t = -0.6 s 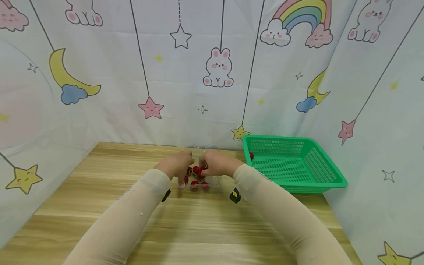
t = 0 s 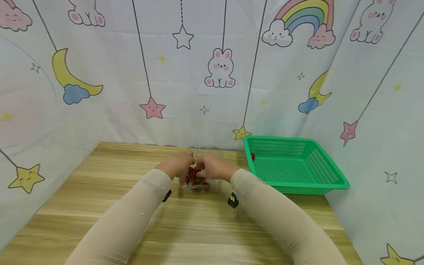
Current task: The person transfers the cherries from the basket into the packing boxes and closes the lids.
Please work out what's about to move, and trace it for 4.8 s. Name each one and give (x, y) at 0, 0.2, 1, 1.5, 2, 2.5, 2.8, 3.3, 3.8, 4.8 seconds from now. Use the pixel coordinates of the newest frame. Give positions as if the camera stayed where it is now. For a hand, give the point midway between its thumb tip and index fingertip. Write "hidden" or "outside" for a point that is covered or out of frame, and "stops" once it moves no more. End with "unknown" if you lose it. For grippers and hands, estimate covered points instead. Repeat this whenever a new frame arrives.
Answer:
red cherry: (253, 156) (253, 156) (253, 156) (253, 156) (246, 151) (236, 144) (217, 161) (215, 169) (212, 178) (212, 178)
left hand: (188, 175) (188, 174) (188, 174) (188, 173) (188, 174) (189, 173) (189, 172) (190, 171) (185, 157) (183, 160)
right hand: (194, 172) (203, 162) (249, 147) (246, 157) (248, 154) (230, 145) (214, 164) (206, 177) (204, 174) (218, 156)

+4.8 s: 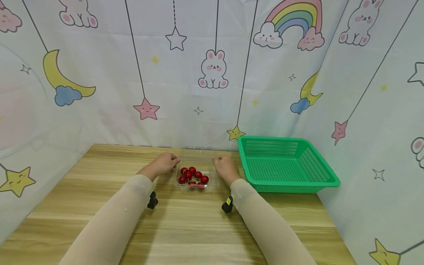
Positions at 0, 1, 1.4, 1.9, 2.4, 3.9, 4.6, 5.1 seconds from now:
left hand: (177, 161) (175, 153) (176, 152) (175, 160) stops
right hand: (212, 157) (213, 157) (214, 159) (216, 157) (215, 157) (215, 164) stops

